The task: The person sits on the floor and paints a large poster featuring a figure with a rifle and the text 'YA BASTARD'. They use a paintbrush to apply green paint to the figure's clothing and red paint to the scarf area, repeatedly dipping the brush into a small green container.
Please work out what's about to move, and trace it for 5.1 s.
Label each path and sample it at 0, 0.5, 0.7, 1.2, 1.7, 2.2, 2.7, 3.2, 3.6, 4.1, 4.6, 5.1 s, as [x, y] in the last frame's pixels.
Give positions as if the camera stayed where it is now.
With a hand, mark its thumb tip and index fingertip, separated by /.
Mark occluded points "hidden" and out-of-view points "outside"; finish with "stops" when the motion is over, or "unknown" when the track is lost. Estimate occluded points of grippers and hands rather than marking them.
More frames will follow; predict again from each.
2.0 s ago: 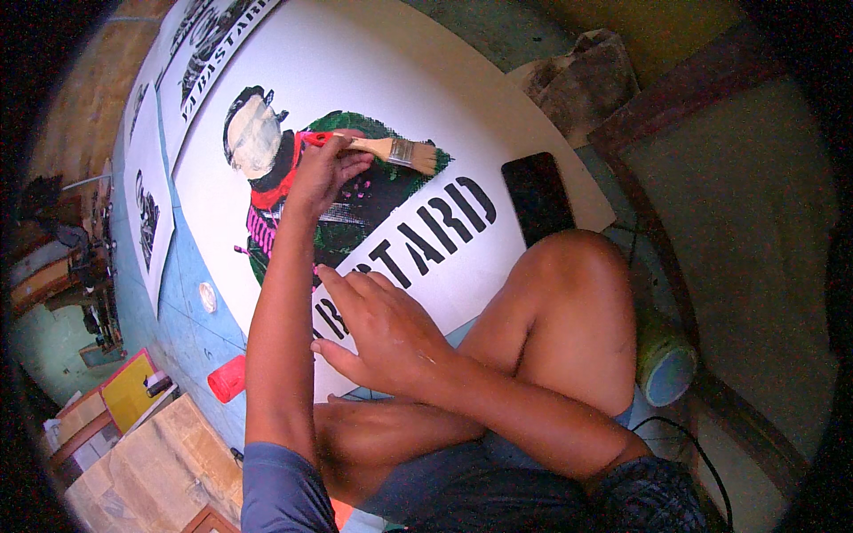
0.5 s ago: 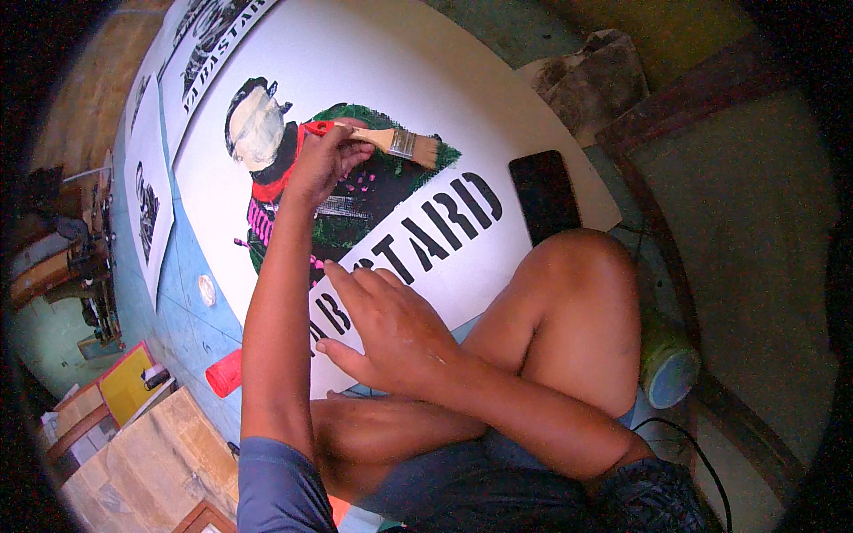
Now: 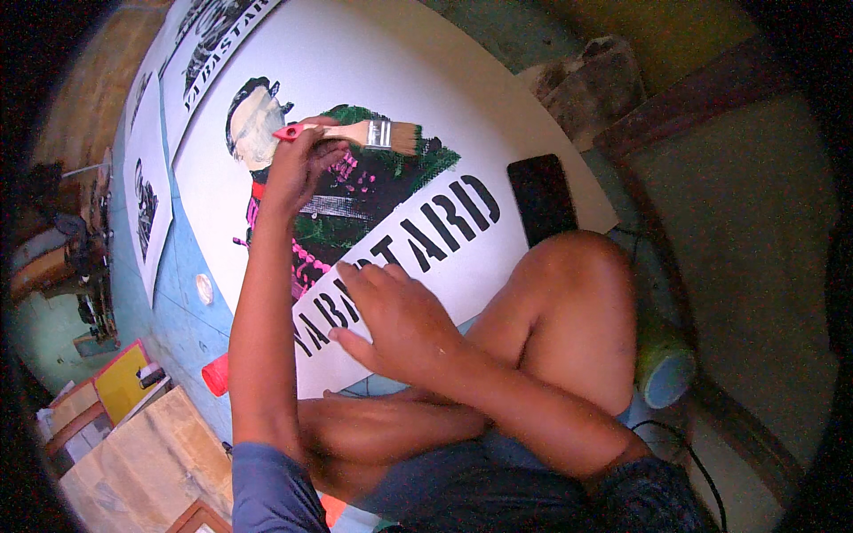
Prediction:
wide wooden paintbrush with red-tipped handle: [352, 133] [239, 268] [232, 279] [233, 279] [234, 281] [234, 282] [227, 285] [227, 287] [230, 286] [240, 278] [258, 250] [267, 255]
left hand: [315, 129]/[331, 123] [207, 294]/[218, 274] [204, 311]/[213, 290] [204, 312]/[214, 290] [205, 313]/[215, 291] [206, 314]/[214, 292] [202, 317]/[209, 294] [201, 319]/[210, 296] [203, 317]/[211, 293] [211, 310]/[220, 288] [232, 275]/[238, 257] [237, 282]/[244, 263]
right hand: [342, 330]/[348, 263] [466, 140]/[497, 55] [471, 157]/[491, 66] unknown

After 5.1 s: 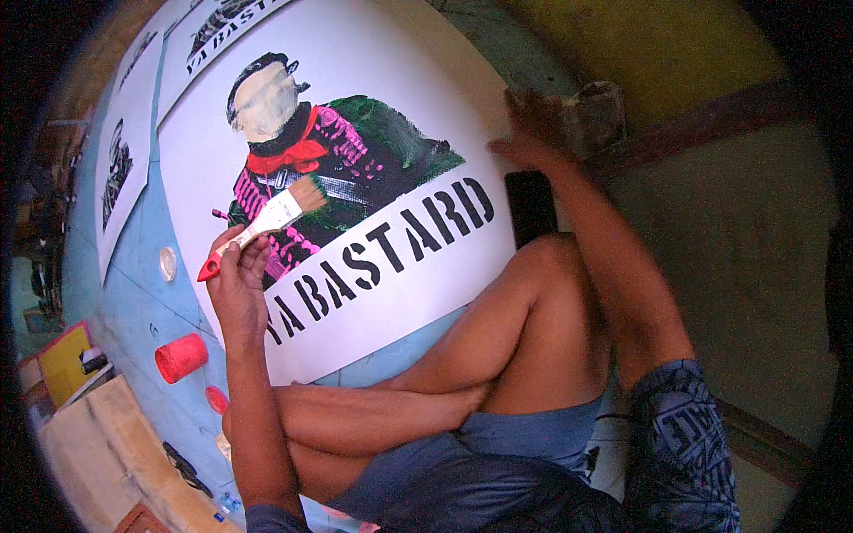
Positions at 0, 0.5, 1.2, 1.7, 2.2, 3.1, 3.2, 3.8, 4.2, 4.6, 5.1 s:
wide wooden paintbrush with red-tipped handle: [267, 221] [261, 225] [311, 175] [386, 141] [388, 127] [387, 125] [388, 124] [386, 127] [399, 130] stops
left hand: [230, 243]/[239, 226] [227, 247]/[236, 230] [280, 179]/[291, 169] [369, 130]/[377, 131] [373, 109]/[382, 113] [371, 104]/[380, 111] [372, 103]/[380, 110] [372, 106]/[380, 112] [384, 110]/[393, 114] [378, 108]/[386, 114] [385, 110]/[391, 115]
right hand: [490, 146]/[509, 90] [496, 141]/[519, 94] [377, 313]/[380, 288] [384, 321]/[383, 295] [377, 318]/[381, 295] [380, 320]/[386, 297] [380, 320]/[386, 296] [380, 318]/[384, 294] stops

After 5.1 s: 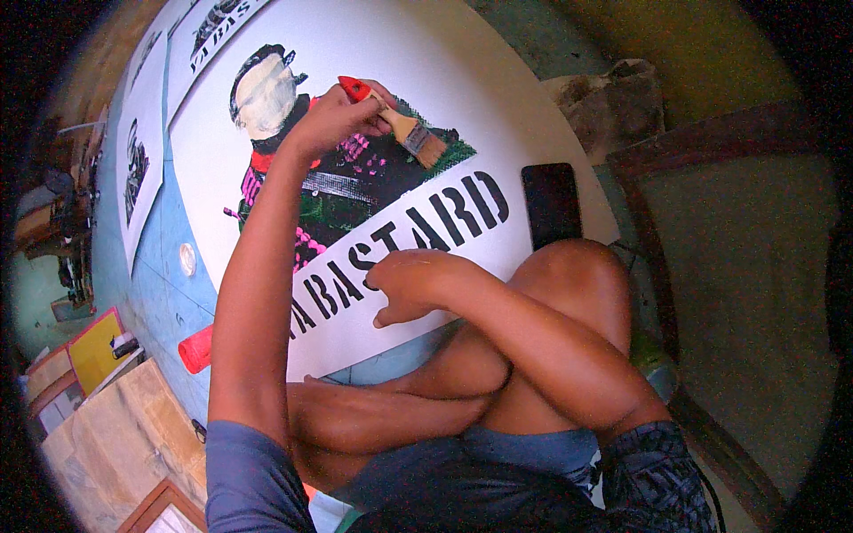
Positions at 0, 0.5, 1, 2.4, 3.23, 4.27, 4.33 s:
wide wooden paintbrush with red-tipped handle: [396, 121] [377, 114] [360, 105] [375, 99] [361, 86] stops
left hand: [381, 101]/[390, 105] [368, 94]/[373, 99] [343, 83]/[353, 89] [363, 77]/[372, 85] [347, 70]/[357, 73] stops

